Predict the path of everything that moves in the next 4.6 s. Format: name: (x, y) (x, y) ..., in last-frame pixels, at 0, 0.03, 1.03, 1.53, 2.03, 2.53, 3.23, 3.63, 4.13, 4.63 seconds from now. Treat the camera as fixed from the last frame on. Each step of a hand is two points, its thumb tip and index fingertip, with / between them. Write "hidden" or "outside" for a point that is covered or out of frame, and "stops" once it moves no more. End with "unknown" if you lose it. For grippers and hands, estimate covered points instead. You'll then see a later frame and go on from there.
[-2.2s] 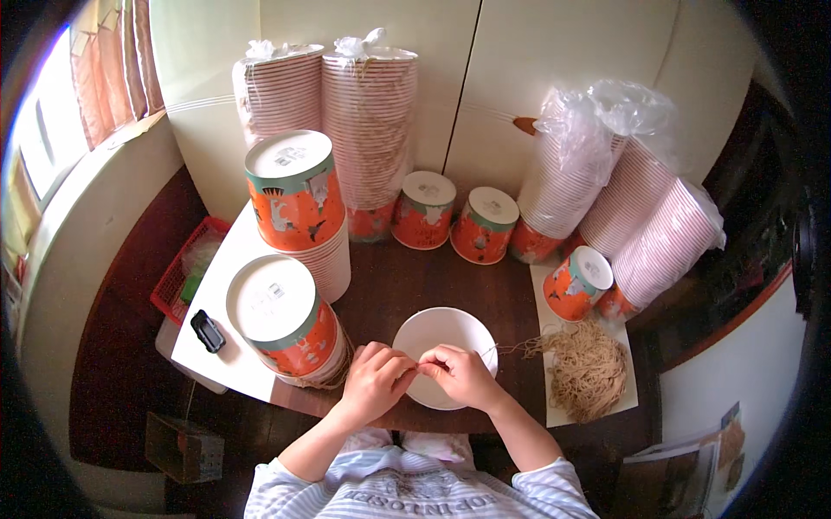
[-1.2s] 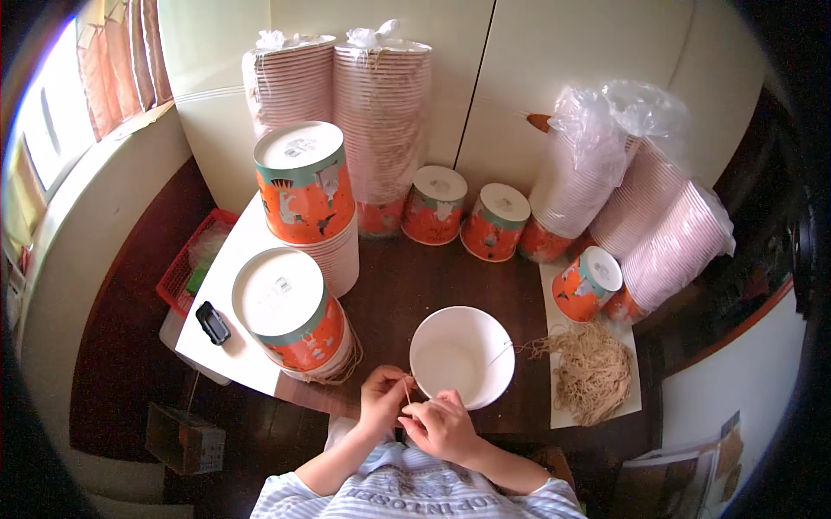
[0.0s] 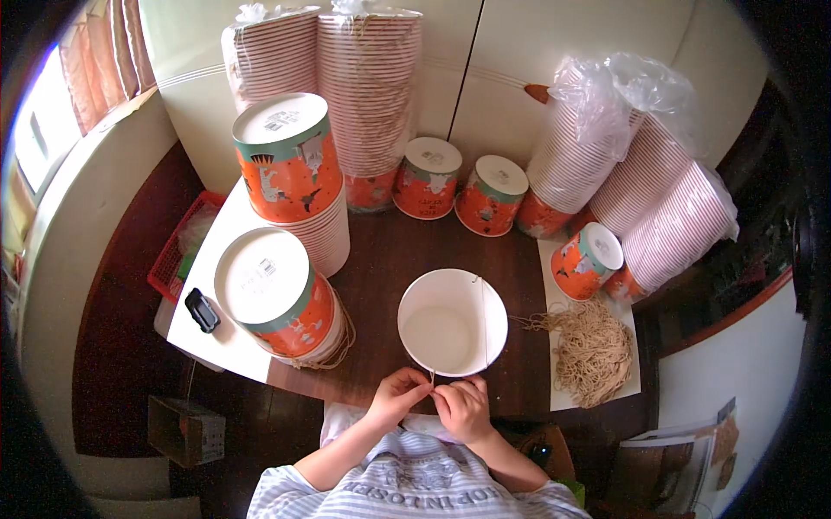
orange printed paper bucket: (452, 323) (452, 323) (447, 325) (454, 321) (461, 314) (474, 315) (392, 432) (234, 264) (267, 277) (281, 284)
piece of twine: (486, 340) (486, 340) (484, 339) (486, 339) (483, 330) (498, 330) (448, 356) (336, 314) (342, 341) (346, 349)
left hand: (425, 385)/(429, 382) (426, 385)/(429, 381) (428, 386)/(431, 383) (427, 368)/(427, 365) (434, 357)/(433, 356) (432, 353)/(425, 354) (335, 377)/(335, 344) (204, 280)/(213, 273) (233, 291)/(244, 291) (246, 301)/(250, 298)
right hand: (433, 395)/(439, 389) (433, 394)/(439, 389) (438, 396)/(443, 402) (436, 404)/(438, 406) (439, 393)/(442, 397) (440, 386)/(448, 389) (471, 351)/(472, 348) (323, 221)/(317, 230) (329, 256)/(325, 262) (337, 271)/(333, 274)

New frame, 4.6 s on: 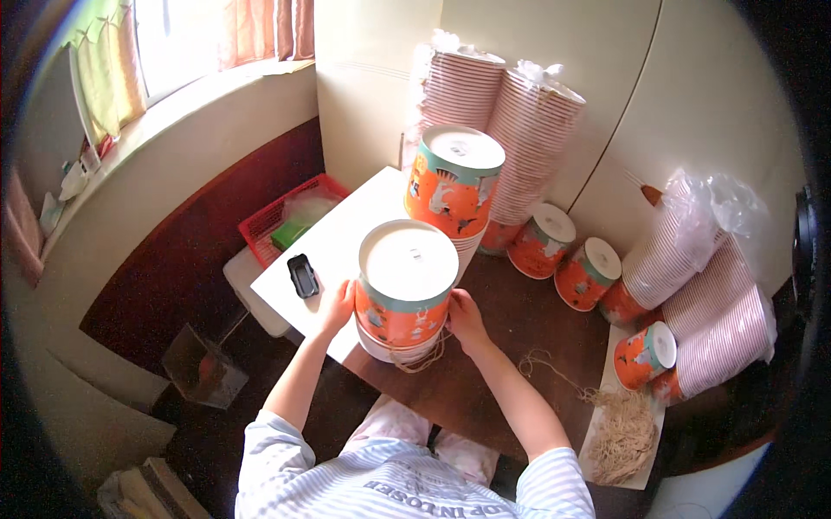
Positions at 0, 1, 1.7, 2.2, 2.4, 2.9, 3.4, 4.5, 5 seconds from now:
orange printed paper bucket: (541, 241) (541, 241) (541, 240) (544, 244) (549, 258) (550, 358) (542, 377) (486, 395) (401, 397)
left hand: (349, 286)/(352, 285) (349, 291)/(349, 293) (343, 331)/(346, 334) (344, 332)/(346, 335) (350, 349)/(349, 351) (451, 378)/(451, 363) (472, 404)/(476, 395) unknown
right hand: (447, 292)/(440, 294) (441, 296)/(438, 289) (532, 261)/(543, 242) (548, 263)/(549, 256) (566, 278)/(569, 274) (603, 373)/(596, 360) (587, 405)/(589, 384) (530, 448)/(528, 448) (507, 415)/(515, 405)

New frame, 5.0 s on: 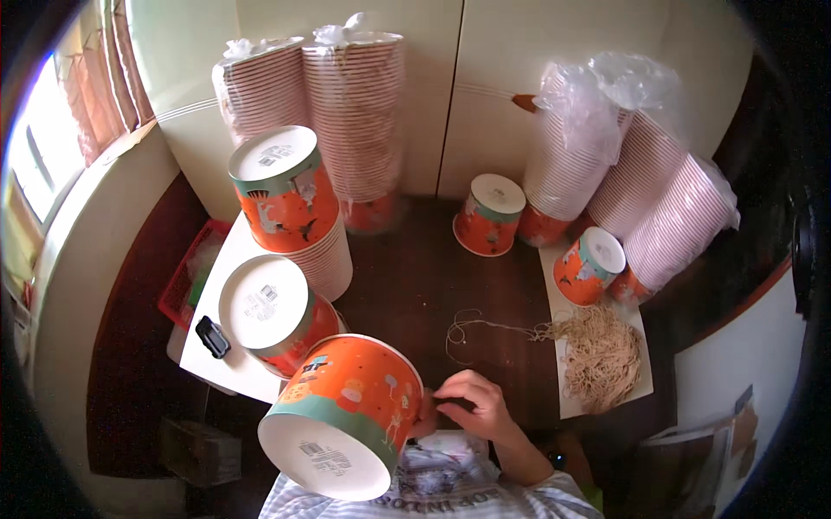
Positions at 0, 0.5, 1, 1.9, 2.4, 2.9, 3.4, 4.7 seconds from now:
orange printed paper bucket: (343, 415) (350, 418) (459, 378) (423, 374) (429, 361) (435, 363) (431, 359) (395, 394)
left hand: (405, 370)/(408, 364) (403, 383)/(407, 379) (398, 375)/(401, 374) (374, 367)/(371, 376) (373, 357)/(360, 369) (396, 342)/(381, 347) (391, 322)/(379, 327) (339, 397)/(332, 405)
right hand: (441, 405)/(442, 393) (433, 406)/(434, 397) (483, 364)/(485, 352) (476, 412)/(479, 379) (491, 393)/(487, 388) (488, 397)/(485, 392) (479, 399)/(477, 393) (475, 311)/(483, 309)

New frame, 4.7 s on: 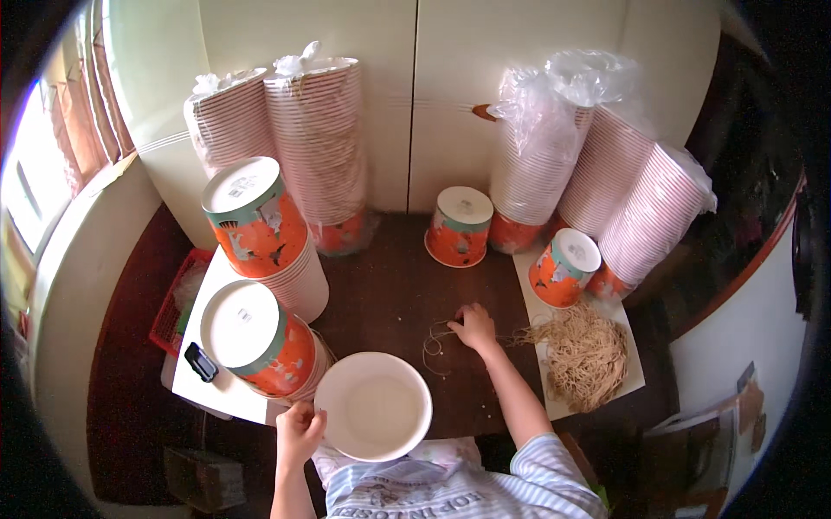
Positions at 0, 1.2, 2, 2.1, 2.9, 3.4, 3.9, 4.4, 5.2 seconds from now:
orange printed paper bucket: (373, 406) (429, 384) stops
piece of twine: (448, 335) (434, 335) (448, 332) (450, 333) (451, 333) (453, 335) (442, 339) (439, 344) (459, 355)
left hand: (322, 412)/(316, 420) (375, 411)/(374, 391) (378, 414)/(375, 392) (377, 414)/(375, 393) (378, 416)/(374, 395) (372, 412)/(370, 394) (370, 402)/(388, 422) (380, 413)/(384, 417) (374, 403)/(372, 392)
right hand: (453, 321)/(461, 319) (401, 400)/(393, 397) (388, 397)/(386, 392) (387, 397)/(386, 393) (386, 392)/(385, 390) (389, 392)/(387, 384) (397, 410)/(390, 405) (392, 414)/(388, 405) (394, 389)/(394, 386)

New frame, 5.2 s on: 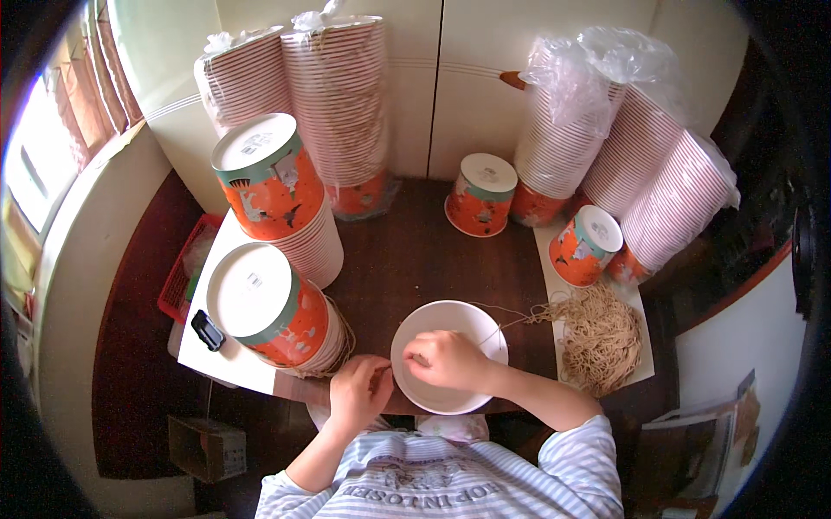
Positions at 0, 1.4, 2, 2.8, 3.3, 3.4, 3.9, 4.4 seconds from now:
piece of twine: (496, 330) (494, 328) (493, 322) (496, 317) (493, 320) (492, 319) (484, 312) (484, 311)
left hand: (388, 376)/(387, 364) (391, 375)/(391, 356) (368, 378)/(371, 369) (406, 369)/(403, 361) (391, 362)/(392, 361) (386, 357)/(383, 359) (392, 368)/(384, 364) (378, 364)/(366, 353)
right hand: (410, 362)/(409, 358) (404, 362)/(402, 359) (404, 365)/(401, 361) (422, 363)/(415, 355) (419, 364)/(419, 359) (419, 373)/(420, 368) (396, 375)/(399, 364) (401, 366)/(408, 364)

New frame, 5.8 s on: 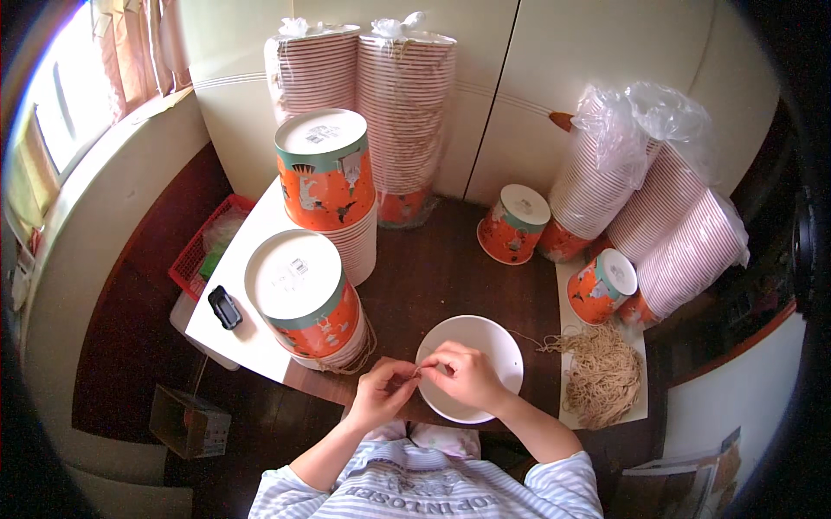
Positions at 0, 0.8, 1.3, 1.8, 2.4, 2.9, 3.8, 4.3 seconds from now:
piece of twine: (509, 330) (510, 332) (510, 331) (509, 331) (498, 327) (497, 325) (402, 403) (398, 403)
left hand: (411, 378)/(412, 370) (408, 373)/(413, 373) (409, 376)/(414, 365) (415, 370)/(410, 367) (404, 376)/(403, 375) (384, 386)/(383, 386) (394, 429)/(397, 419) (393, 421)/(399, 417)
right hand: (425, 372)/(427, 366) (426, 383)/(426, 373) (430, 369)/(432, 364) (430, 366)/(431, 364) (428, 370)/(430, 369) (430, 370)/(437, 367) (395, 441)/(396, 435) (394, 454)/(392, 450)

